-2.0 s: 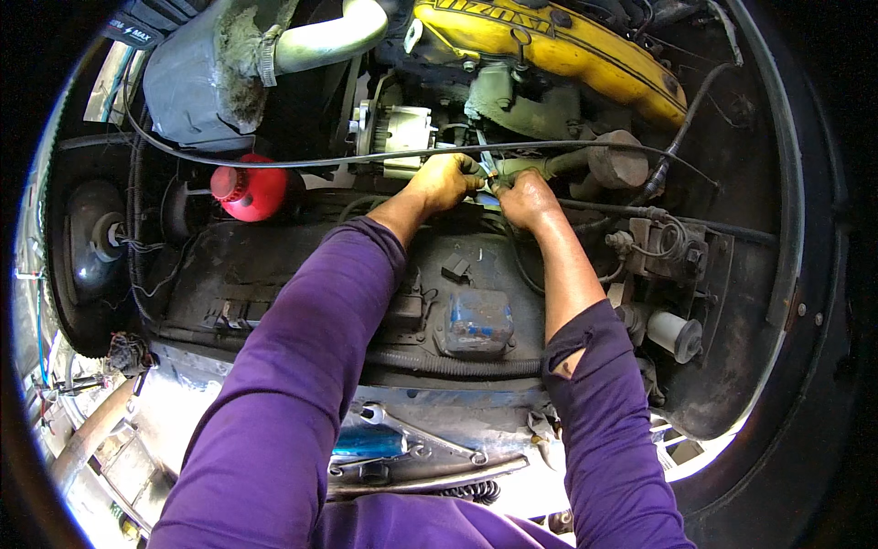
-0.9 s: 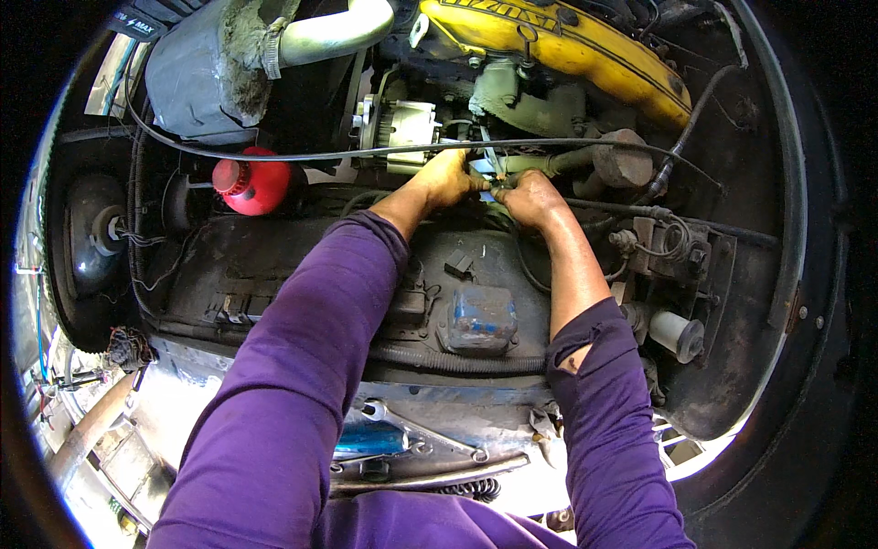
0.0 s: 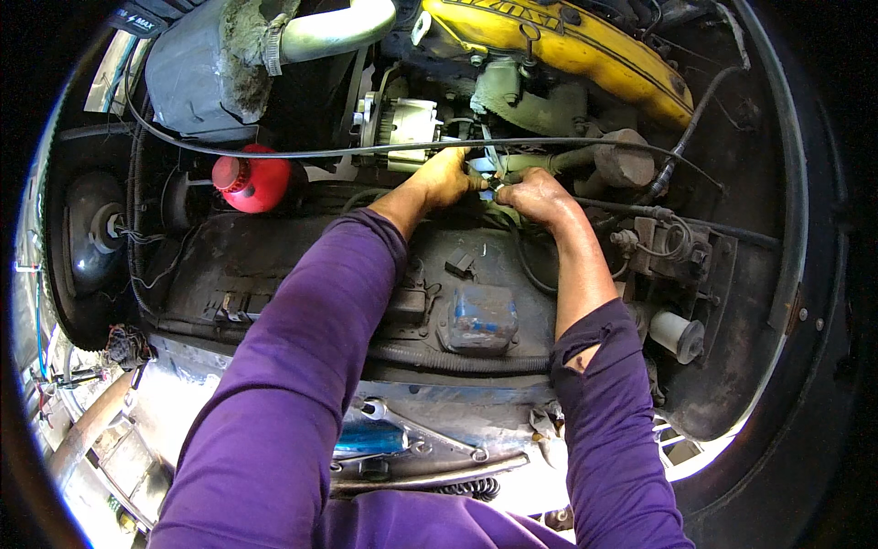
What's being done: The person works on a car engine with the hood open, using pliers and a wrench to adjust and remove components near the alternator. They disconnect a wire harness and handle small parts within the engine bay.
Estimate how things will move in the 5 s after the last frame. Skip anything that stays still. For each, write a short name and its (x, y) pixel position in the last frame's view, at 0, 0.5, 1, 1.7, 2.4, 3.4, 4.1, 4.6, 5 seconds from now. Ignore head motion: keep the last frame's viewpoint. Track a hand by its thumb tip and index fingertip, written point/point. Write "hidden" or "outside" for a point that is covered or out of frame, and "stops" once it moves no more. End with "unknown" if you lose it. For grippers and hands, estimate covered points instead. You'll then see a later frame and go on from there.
black electrical tape roll: (499, 185) (490, 184) (500, 183) hidden hidden (511, 339) (477, 432) stops
left hand: (491, 187)/(492, 151) (480, 192)/(483, 160) (493, 187)/(495, 162) (489, 177)/(489, 181) (476, 173)/(469, 162) (370, 214)/(369, 176) (390, 179)/(397, 159) (379, 182)/(377, 147) (379, 178)/(377, 145)
right hand: (504, 199)/(505, 193) (497, 200)/(493, 182) (497, 194)/(508, 194) (484, 169)/(498, 188) (502, 162)/(519, 174) (501, 371)/(515, 320) (474, 210)/(487, 199) (435, 163)/(436, 173) (433, 164)/(433, 172)

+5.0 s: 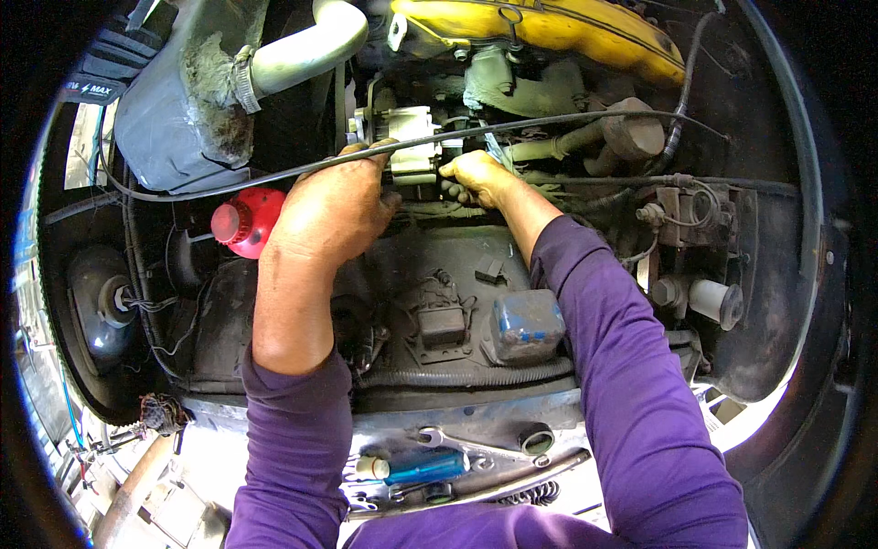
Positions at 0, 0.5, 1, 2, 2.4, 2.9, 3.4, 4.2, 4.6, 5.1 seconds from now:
left hand: (387, 197)/(378, 163) (389, 197)/(382, 152) (381, 206)/(385, 146) (380, 210)/(380, 152) (389, 207)/(387, 155) (392, 207)/(390, 154) (392, 209)/(393, 155) (399, 211)/(398, 155) (393, 213)/(398, 155) (398, 211)/(396, 162)
right hand: (438, 170)/(439, 177) (435, 168)/(436, 176) (430, 170)/(431, 175) (425, 168)/(425, 169) (453, 189)/(442, 190) (432, 198)/(434, 184) (437, 183)/(439, 174) (440, 182)/(443, 181) (450, 166)/(448, 172) (455, 159)/(458, 164)

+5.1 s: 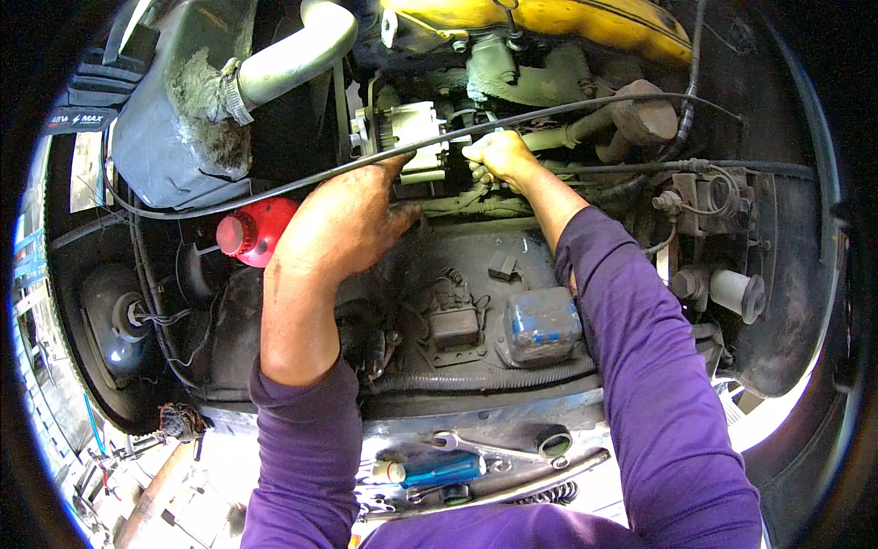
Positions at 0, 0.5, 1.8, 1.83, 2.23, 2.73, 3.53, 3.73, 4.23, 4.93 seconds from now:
right hand: (465, 153)/(468, 158) (447, 168)/(445, 168) (443, 168)/(445, 176) (443, 167)/(446, 175) (442, 165)/(447, 179) (446, 161)/(443, 177) stops

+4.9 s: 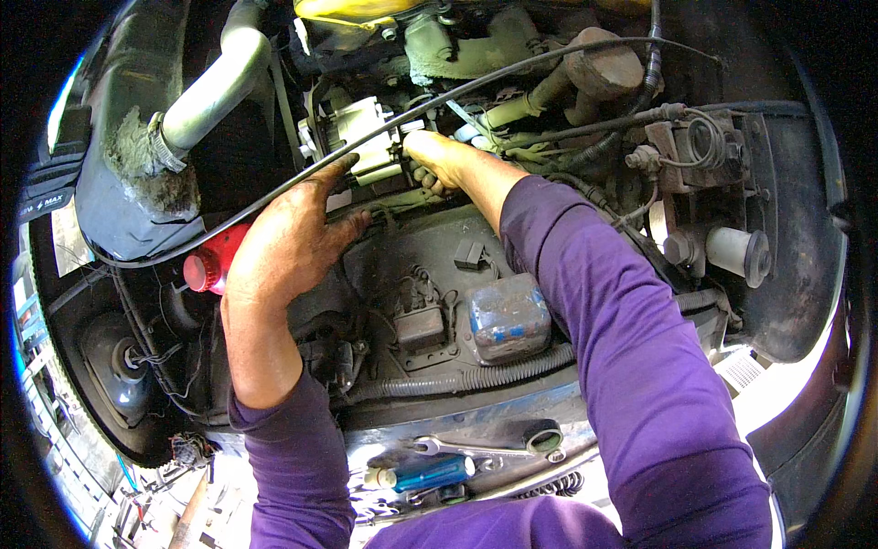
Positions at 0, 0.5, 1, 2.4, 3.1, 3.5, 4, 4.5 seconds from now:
right hand: (405, 152)/(405, 164) (404, 155)/(403, 165) (404, 153)/(401, 161) (421, 166)/(413, 162) (416, 163)/(416, 158) (409, 170)/(412, 155) (411, 164)/(413, 156) (413, 160)/(413, 158)

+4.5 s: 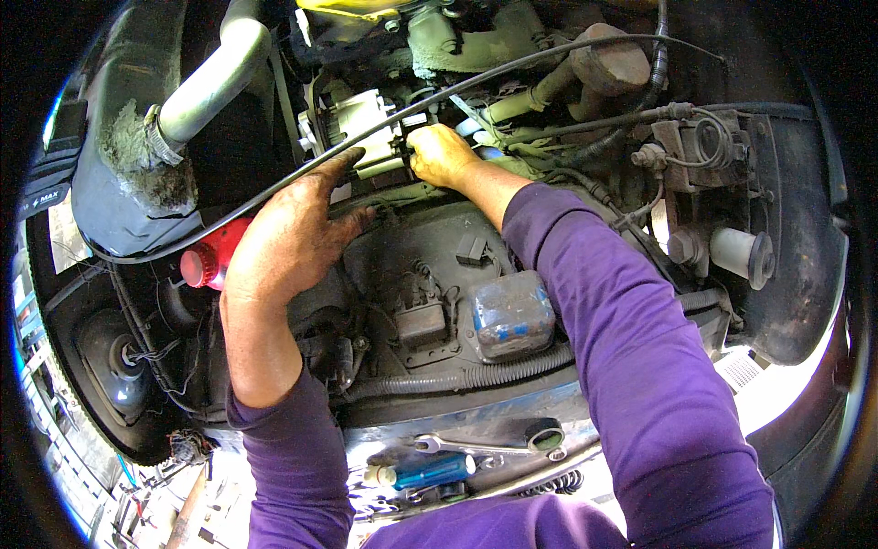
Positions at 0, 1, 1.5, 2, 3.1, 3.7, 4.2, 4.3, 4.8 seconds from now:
left hand: (361, 214)/(352, 154) (349, 217)/(346, 163) (345, 210)/(338, 158) (345, 217)/(336, 165) (352, 221)/(346, 167) (352, 221)/(351, 166) (344, 215)/(336, 176) (343, 214)/(336, 182) (363, 191)/(353, 160)
right hand: (415, 154)/(414, 151) (481, 124)/(476, 110) (506, 117)/(502, 112) (490, 100)/(503, 112) (499, 136)/(503, 131) (505, 138)/(507, 131) (517, 138)/(517, 129) (520, 139)/(519, 129) (483, 191)/(495, 153)

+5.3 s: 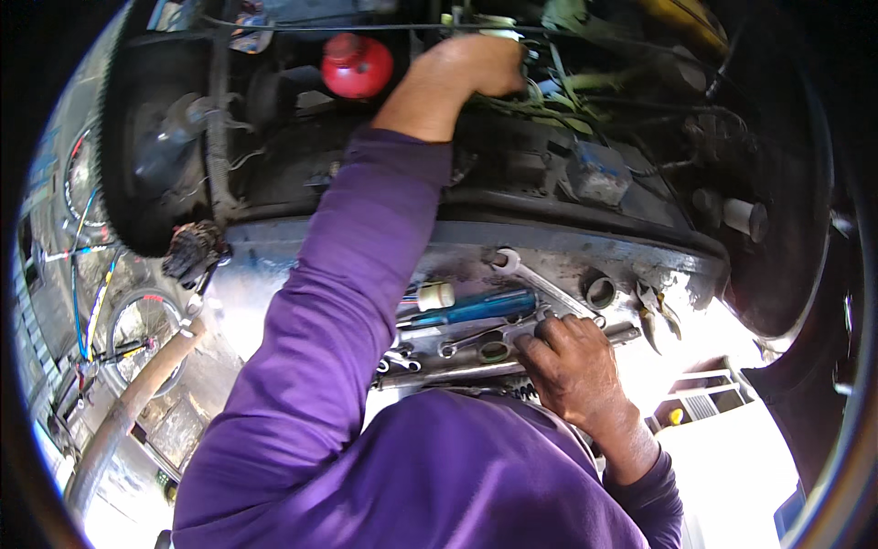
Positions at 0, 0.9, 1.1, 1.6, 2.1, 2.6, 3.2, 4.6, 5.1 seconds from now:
small silver wrench: hidden hidden hidden (582, 78) (521, 92) (516, 86) (516, 81) (516, 85) (508, 93)
left hand: (523, 88)/(523, 57) (298, 333)/(288, 314) (315, 282)/(302, 255) (495, 124)/(491, 107) (502, 107)/(493, 102) (500, 108)/(491, 100) (503, 119)/(491, 99) (498, 94)/(470, 93) (494, 97)/(470, 94)
right hand: (532, 366)/(526, 341) (393, 340)/(393, 327) (392, 345)/(392, 331) (586, 108)/(591, 106) (528, 104)/(529, 101) (524, 99)/(526, 95) (514, 76)/(512, 83) (531, 103)/(529, 95) (513, 105)/(516, 104)

